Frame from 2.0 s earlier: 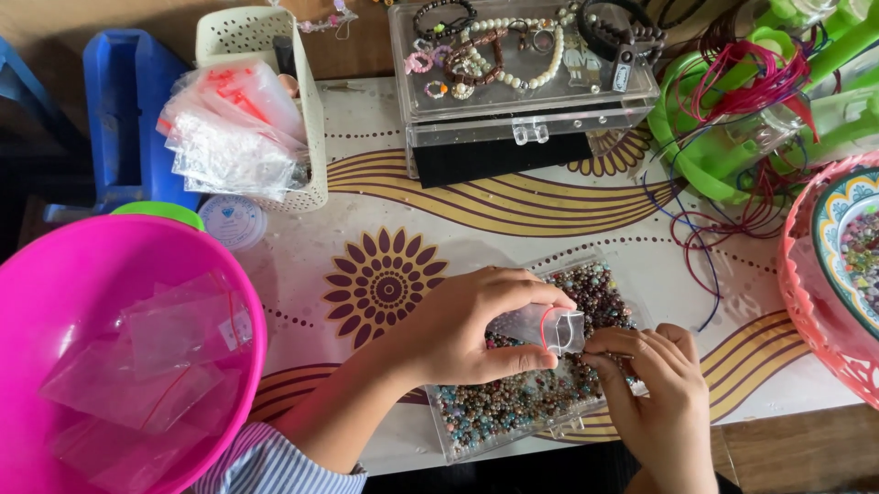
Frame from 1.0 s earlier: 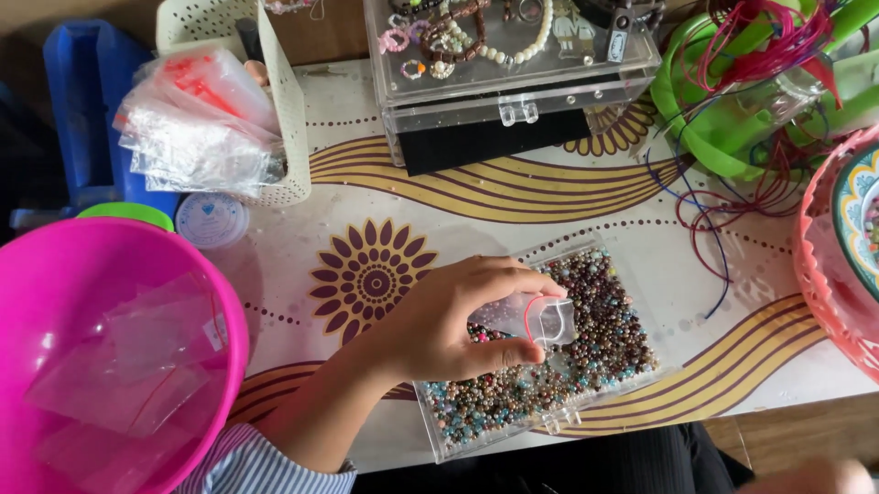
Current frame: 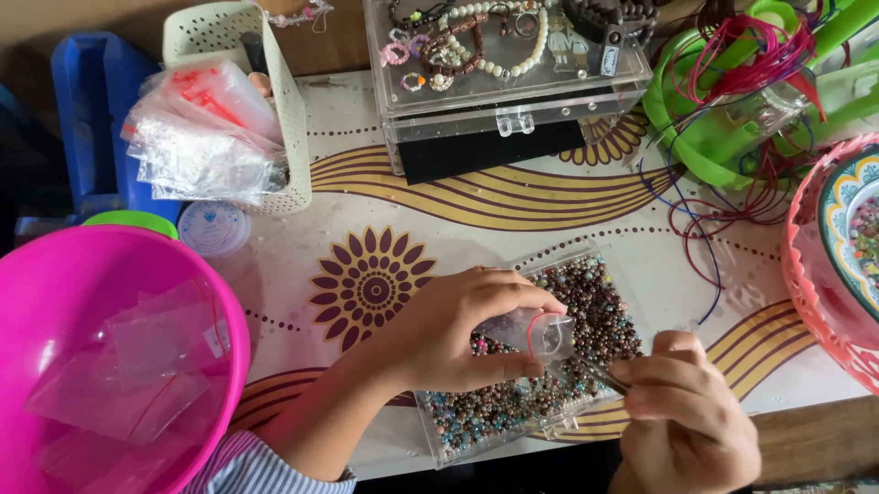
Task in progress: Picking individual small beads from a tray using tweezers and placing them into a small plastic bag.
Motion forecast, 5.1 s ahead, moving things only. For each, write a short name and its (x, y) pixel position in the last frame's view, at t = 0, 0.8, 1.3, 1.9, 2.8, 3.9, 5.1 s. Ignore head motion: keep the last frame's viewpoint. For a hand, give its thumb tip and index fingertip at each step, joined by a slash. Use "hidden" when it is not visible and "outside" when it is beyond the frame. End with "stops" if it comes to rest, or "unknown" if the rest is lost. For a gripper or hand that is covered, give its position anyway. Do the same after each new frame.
small clear zip bag with red seal: (532, 333) (529, 329) (530, 332) (529, 326) (528, 323) (521, 310) (519, 308)
metal tweezers: (614, 383) (609, 378) (605, 375) (606, 360) (608, 342) (655, 354) (647, 356)
left hand: (542, 373)/(560, 313) (542, 369)/(558, 308) (541, 374)/(562, 310) (540, 368)/(557, 306) (541, 364)/(556, 300) (535, 348)/(553, 286) (534, 343)/(550, 284)
right hand: (640, 380)/(634, 402) (577, 356)/(568, 354) (632, 382)/(624, 398) (575, 351)/(567, 344) (588, 335)/(577, 337) (643, 352)/(644, 350) (630, 345)/(632, 352)

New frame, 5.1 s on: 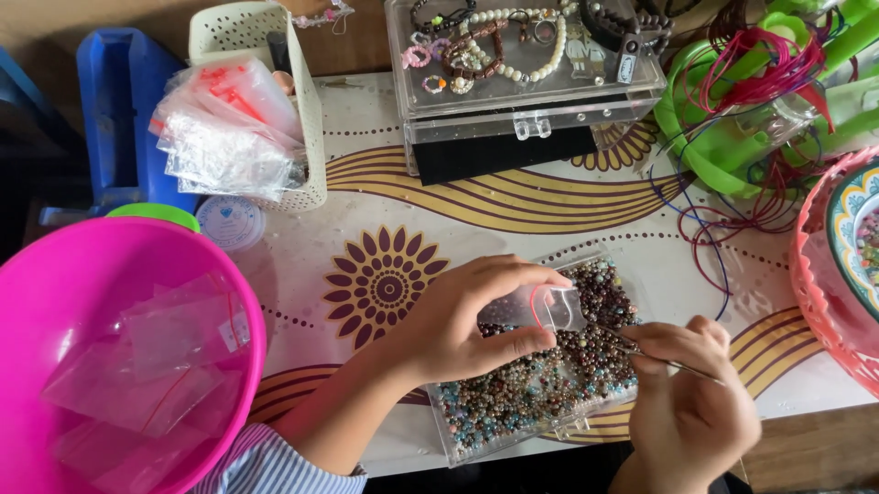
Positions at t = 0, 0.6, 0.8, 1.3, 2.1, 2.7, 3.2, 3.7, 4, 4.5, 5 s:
small clear zip bag with red seal: (536, 307) (532, 300) (538, 317) (533, 302) (534, 304) (538, 309) (539, 310) (547, 341) (541, 317) stops
metal tweezers: (659, 357) (662, 371) (664, 376) (626, 350) (636, 359) (644, 366) (641, 376) (638, 387) (668, 363) (669, 366) (671, 370)
left hand: (551, 342)/(565, 285) (550, 335)/(562, 280) (551, 353)/(570, 297) (553, 336)/(562, 282) (553, 343)/(564, 282) (554, 341)/(565, 289) (556, 343)/(566, 288) (561, 379)/(580, 322) (555, 353)/(570, 296) stops
right hand: (643, 346)/(644, 353) (573, 353)/(562, 359) (649, 353)/(642, 377) (604, 338)/(592, 345) (573, 345)/(561, 349) (618, 346)/(609, 356) (583, 353)/(576, 355) (659, 378)/(648, 402) (648, 346)/(643, 362) (589, 347)/(582, 348) (659, 356)/(653, 375)

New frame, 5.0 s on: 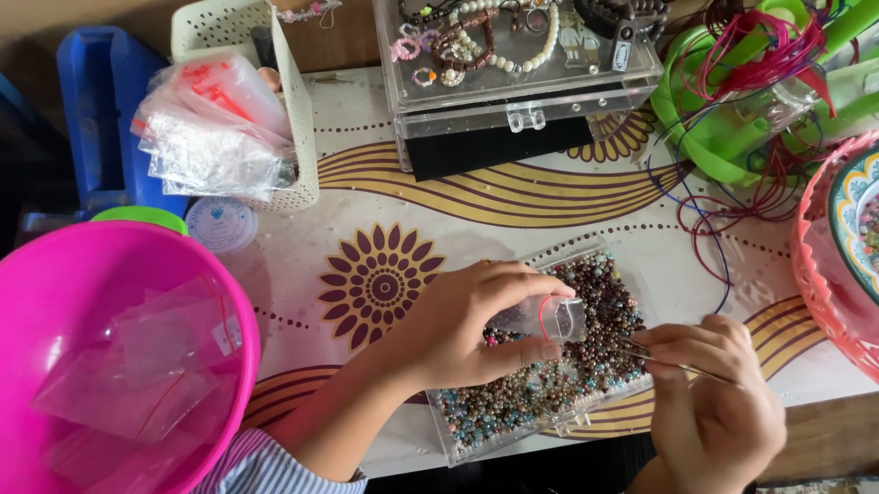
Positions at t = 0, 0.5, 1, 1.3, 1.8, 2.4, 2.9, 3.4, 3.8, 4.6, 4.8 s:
small clear zip bag with red seal: (541, 317) (541, 313) (548, 337) (538, 310) (538, 310) (529, 298) (531, 298) (532, 298) (544, 334) (526, 289) (527, 289)
metal tweezers: (673, 364) (664, 375) (655, 387) (649, 354) hidden hidden hidden hidden (645, 381) (586, 366) hidden
left hand: (555, 352)/(568, 295) (558, 348)/(567, 292) (559, 377)/(578, 317) (555, 344)/(565, 287) (557, 347)/(566, 287) (550, 333)/(558, 273) (550, 331)/(557, 272) (550, 331)/(559, 273) (550, 371)/(577, 309) (541, 320)/(551, 265) (544, 322)/(552, 266)
right hand: (660, 350)/(655, 369) (575, 344)/(577, 339) (658, 363)/(643, 388) (622, 344)/(617, 347) (599, 351)/(586, 352) (576, 373)/(571, 380) (528, 373)/(525, 375) (537, 384)/(533, 388) (652, 373)/(653, 389) (574, 367)/(556, 353) (544, 376)/(530, 367)

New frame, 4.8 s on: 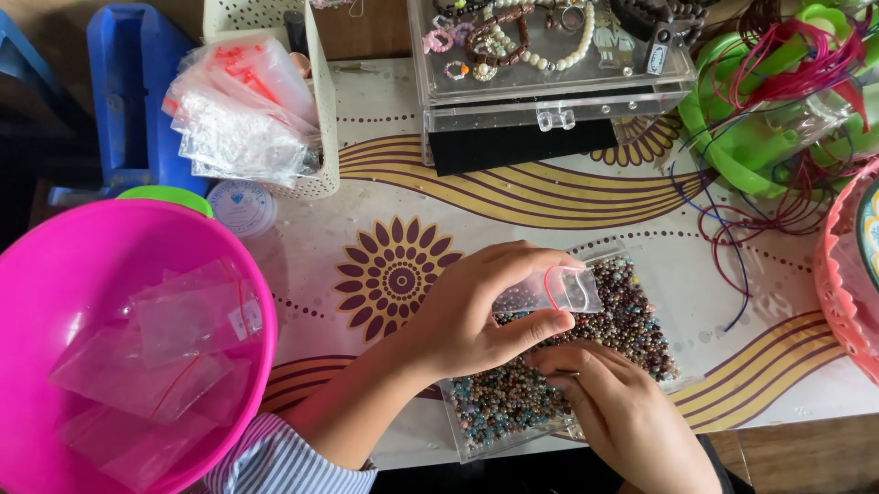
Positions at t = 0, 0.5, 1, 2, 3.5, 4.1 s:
left hand: (569, 323)/(577, 267) (558, 320)/(566, 264) (568, 321)/(574, 265) (568, 317)/(573, 263) (571, 324)/(578, 270) (573, 341)/(587, 284)

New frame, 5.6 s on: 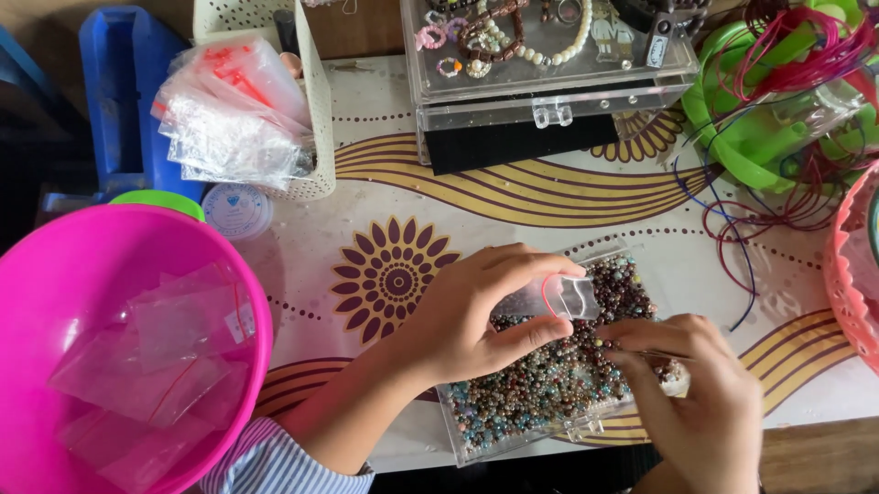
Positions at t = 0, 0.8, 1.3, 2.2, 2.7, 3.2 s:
small clear zip bag with red seal: (548, 296) (549, 292) (551, 300) (560, 318) (545, 293) (541, 287)
metal tweezers: (651, 354) (647, 357) (665, 352) (682, 386) hidden hidden
left hand: (571, 330)/(579, 274) (571, 328)/(577, 271) (571, 337)/(579, 276) (575, 352)/(588, 293) (565, 331)/(574, 269) (562, 325)/(572, 265)
right hand: (616, 345)/(626, 346) (615, 344)/(615, 353) (626, 341)/(649, 347) (642, 352)/(678, 386) (574, 354)/(577, 350) (584, 349)/(583, 348)

